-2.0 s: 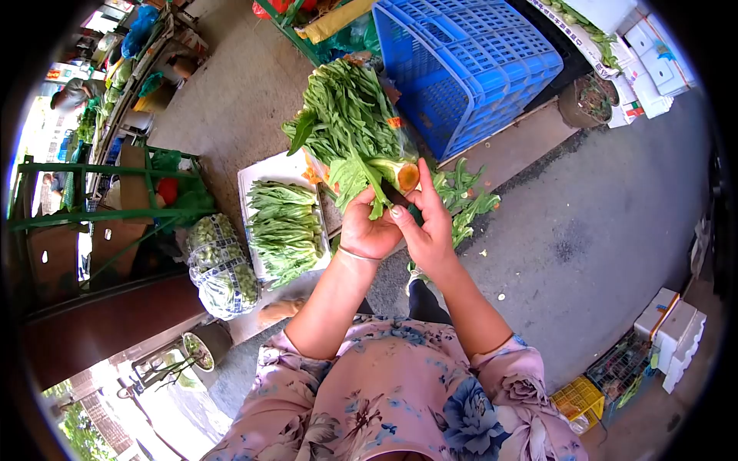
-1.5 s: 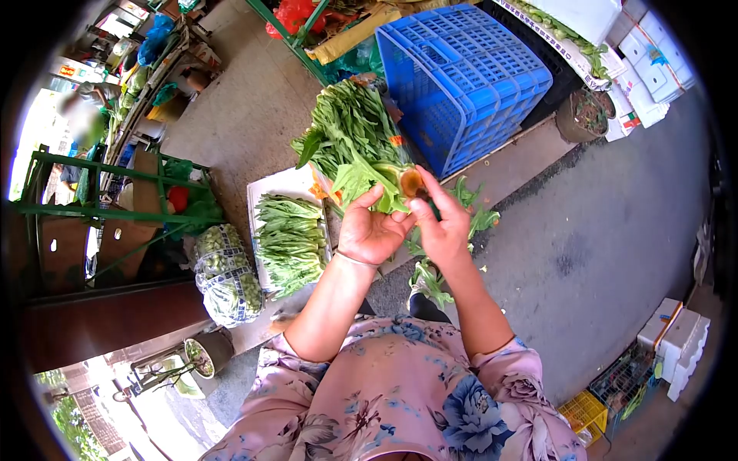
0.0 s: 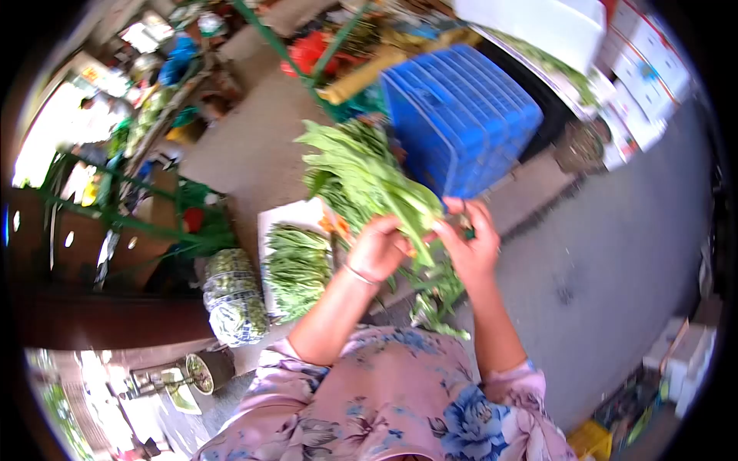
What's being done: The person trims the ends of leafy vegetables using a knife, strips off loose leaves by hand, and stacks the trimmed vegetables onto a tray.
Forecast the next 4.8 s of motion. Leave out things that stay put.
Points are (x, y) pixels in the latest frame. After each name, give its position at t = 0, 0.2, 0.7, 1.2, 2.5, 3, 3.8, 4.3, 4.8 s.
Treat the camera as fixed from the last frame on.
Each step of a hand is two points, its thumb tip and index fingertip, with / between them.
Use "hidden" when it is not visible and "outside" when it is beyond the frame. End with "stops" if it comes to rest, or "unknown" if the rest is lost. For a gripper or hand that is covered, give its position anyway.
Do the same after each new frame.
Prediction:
small knife with dark blade: (461, 227) (466, 227) (464, 211) hidden (441, 247) (458, 247) (418, 261) (435, 292) hidden
long-leaf lettuce head: (375, 184) (322, 160) (327, 157) (343, 185) (364, 198) (364, 203) (336, 215) (281, 261) (291, 269)
clear and orange plastic bag: (337, 225) (337, 225) (337, 225) (337, 225) (337, 225) (337, 225) (337, 225) (337, 225) (323, 215)
loose lettuce leaf: hidden (429, 167) (450, 250) hidden hidden hidden hidden hidden hidden
left hand: (404, 213)/(418, 202) (409, 214)/(393, 190) (384, 206)/(391, 185) (383, 197)/(393, 192) (388, 202)/(402, 195) (384, 211)/(399, 201) (357, 234)/(369, 229) (296, 263)/(306, 258) (311, 257)/(314, 259)
right hand: (437, 227)/(452, 202) (443, 218)/(446, 205) (446, 211)/(446, 210) (443, 221)/(446, 208) (424, 242)/(442, 213) (452, 232)/(447, 225) (399, 260)/(401, 250) (427, 278)/(431, 279) (386, 228)/(389, 228)

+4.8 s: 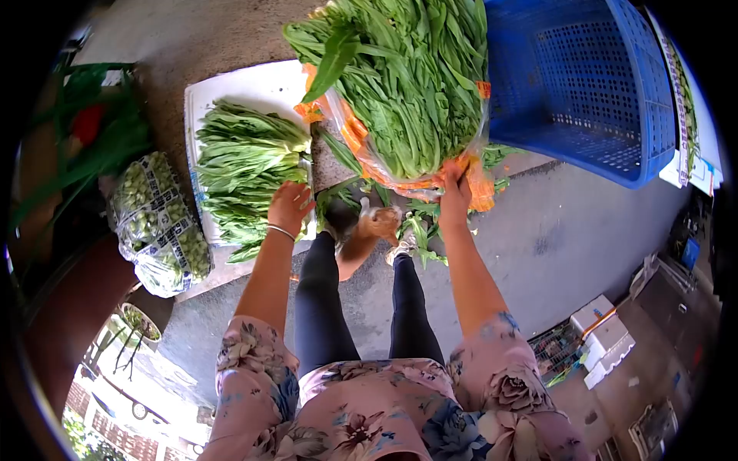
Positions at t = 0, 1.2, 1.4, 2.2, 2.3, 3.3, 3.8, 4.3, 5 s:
small knife with dark blade: hidden (495, 142) (490, 145) (490, 137) (496, 138) (552, 290) (598, 329) (610, 341) (636, 324)
long-leaf lettuce head: hidden hidden hidden (473, 110) (480, 108) (571, 239) (618, 327) (631, 340) (646, 365)
clear and orange plastic bag: (404, 182) (480, 174) (462, 173) (386, 169) stops
left hand: (291, 186)/(291, 181) (429, 219)/(426, 207) (437, 219)/(434, 208) (435, 231)/(432, 219) (435, 234)/(432, 222) (538, 253)/(531, 236) (592, 279)/(592, 262) (605, 298)/(606, 279) (630, 329)/(635, 295)
right hand: (451, 173)/(448, 167) (489, 139)/(493, 140) (481, 139)/(482, 142) (476, 140)/(487, 132) (480, 140)/(493, 135) (541, 282)/(547, 267) (601, 343)/(611, 297) (610, 352)/(629, 309) (632, 334)/(637, 310)

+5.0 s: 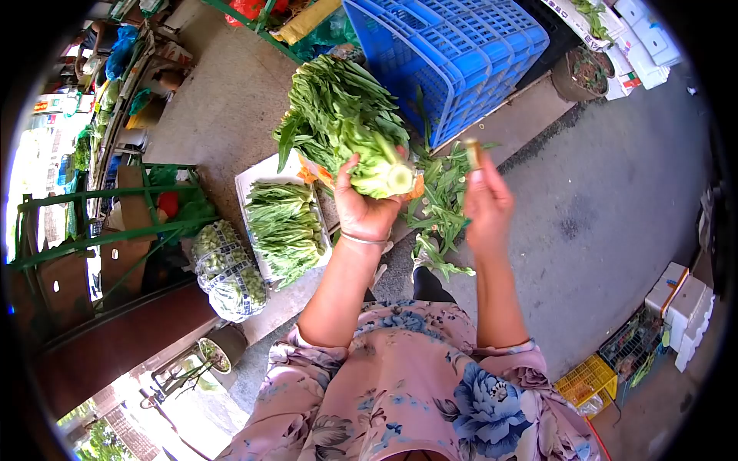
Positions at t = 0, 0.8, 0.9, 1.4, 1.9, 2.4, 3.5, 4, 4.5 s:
small knife with dark blade: (475, 167) (432, 182) (424, 182) (503, 142) (401, 206) (465, 213) (407, 148) (400, 143) (428, 178)
long-leaf lettuce head: (371, 159) (263, 159) (266, 172) (289, 185) (283, 190) (255, 238) (282, 212) (282, 212) hidden
long-leaf lettuce head: hidden hidden hidden hidden hidden hidden (388, 144) (378, 145) (353, 175)
left hand: (354, 156)/(377, 140) (334, 213)/(349, 174) (336, 210)/(352, 175) (351, 210)/(351, 173) (349, 197)/(339, 175) (281, 222)/(290, 224) (357, 195)/(352, 190) (364, 204)/(364, 203) (365, 174)/(380, 170)
right hand: (466, 176)/(463, 155) (410, 195)/(409, 188) (407, 194)/(409, 186) (490, 158)/(500, 145) (392, 218)/(394, 209) (454, 222)/(462, 218) (398, 158)/(406, 152) (383, 152)/(395, 151) (402, 191)/(408, 179)

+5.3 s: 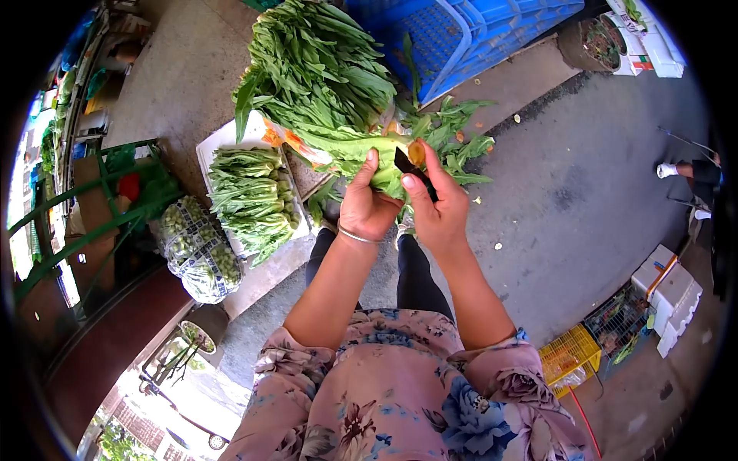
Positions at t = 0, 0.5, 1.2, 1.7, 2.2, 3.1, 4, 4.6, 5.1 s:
small knife with dark blade: (413, 173) (423, 184) (375, 165) (356, 158) (360, 160) (379, 171) (480, 178) (343, 215) (249, 191)
long-leaf lettuce head: (363, 156) (337, 148) (248, 210) (248, 210) hidden hidden hidden hidden hidden
long-leaf lettuce head: hidden hidden hidden (338, 114) (318, 112) (337, 153) (384, 154) (273, 206) (221, 217)
bunch of outer lettuce leaves: hidden hidden hidden hidden hidden hidden (442, 130) (366, 165) hidden
left hand: (371, 151)/(389, 145) (354, 149)/(371, 138) (254, 214)/(265, 213) (321, 151)/(323, 150) (306, 134)/(331, 135) (331, 139)/(376, 132) (372, 148)/(410, 146) (291, 205)/(310, 195) (225, 216)/(237, 210)
right hand: (410, 175)/(423, 144) (404, 176)/(413, 158) (383, 158)/(388, 154) (352, 136)/(357, 134) (335, 132)/(350, 131) (377, 179)/(405, 134) (490, 165)/(480, 145) (327, 224)/(331, 203) (243, 197)/(247, 190)

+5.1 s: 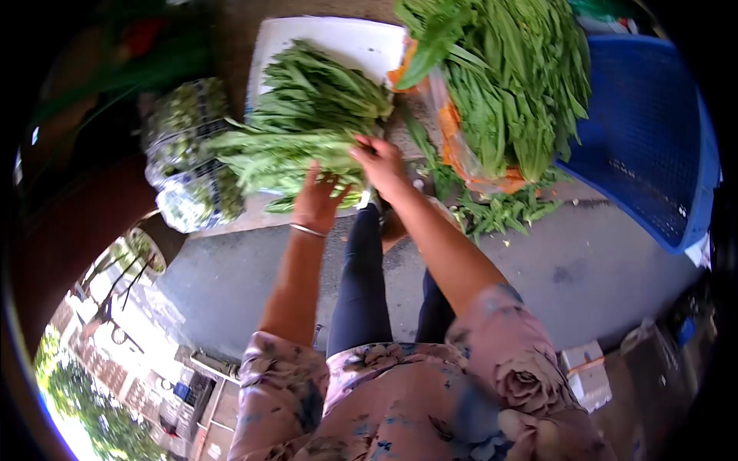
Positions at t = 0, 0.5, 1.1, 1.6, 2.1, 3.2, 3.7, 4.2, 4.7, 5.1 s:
small knife with dark blade: (364, 146) (510, 181) (541, 253) (570, 323) (570, 347) (518, 265) (525, 281) (552, 289) (504, 280) (513, 247)
long-leaf lettuce head: (294, 156) (322, 143) (322, 143) hidden hidden hidden hidden hidden hidden hidden
long-leaf lettuce head: hidden (488, 132) (518, 186) (544, 282) (550, 293) (430, 253) (474, 220) (505, 234) (437, 231) (336, 205)
left hand: (312, 165)/(327, 160) (337, 179)/(342, 176) (482, 253)/(477, 234) (558, 291)/(561, 277) (561, 300)/(563, 287) (447, 272)/(466, 242) (487, 263)/(483, 253) (496, 269)/(499, 261) (479, 259)/(468, 238) (366, 210)/(366, 197)
right hand: (354, 151)/(358, 140) (483, 166)/(496, 172) (524, 254)/(522, 252) (574, 336)/(576, 305) (568, 355)/(585, 324) (522, 262)/(524, 252) (508, 282)/(514, 264) (550, 279)/(538, 281) (496, 281)/(501, 271) (504, 243)/(507, 236)

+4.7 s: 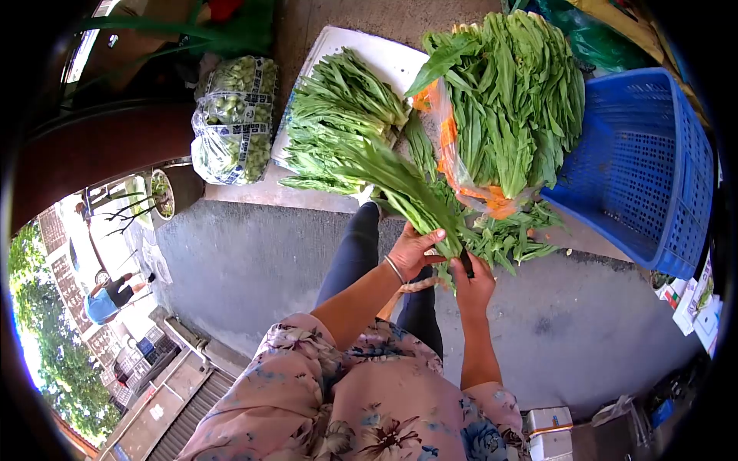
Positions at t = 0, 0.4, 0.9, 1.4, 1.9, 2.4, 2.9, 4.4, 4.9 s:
small knife with dark blade: (466, 263) (485, 252) (497, 271) (515, 301) (540, 352) (538, 392) (547, 412) (554, 433) (589, 341)
long-leaf lettuce head: (409, 198) (336, 160) (336, 147) hidden hidden hidden hidden hidden hidden
long-leaf lettuce head: hidden hidden (511, 155) (460, 224) (484, 222) (491, 234) (503, 235) (570, 285) (524, 256)
left hand: (442, 230)/(438, 217) (358, 170)/(362, 165) (373, 187)/(373, 186) (479, 269)/(492, 250) (540, 278)/(555, 264) (547, 313)/(563, 286) (555, 319)/(574, 296) (581, 441)/(621, 395) (496, 371)/(538, 343)
right hand: (458, 261)/(464, 254) (478, 245)/(482, 241) (508, 184)/(527, 179) (485, 278)/(484, 267) (533, 366)/(570, 326) (531, 404)/(579, 362) (535, 423)/(588, 385) (582, 432)/(580, 406) (571, 338)/(576, 331)

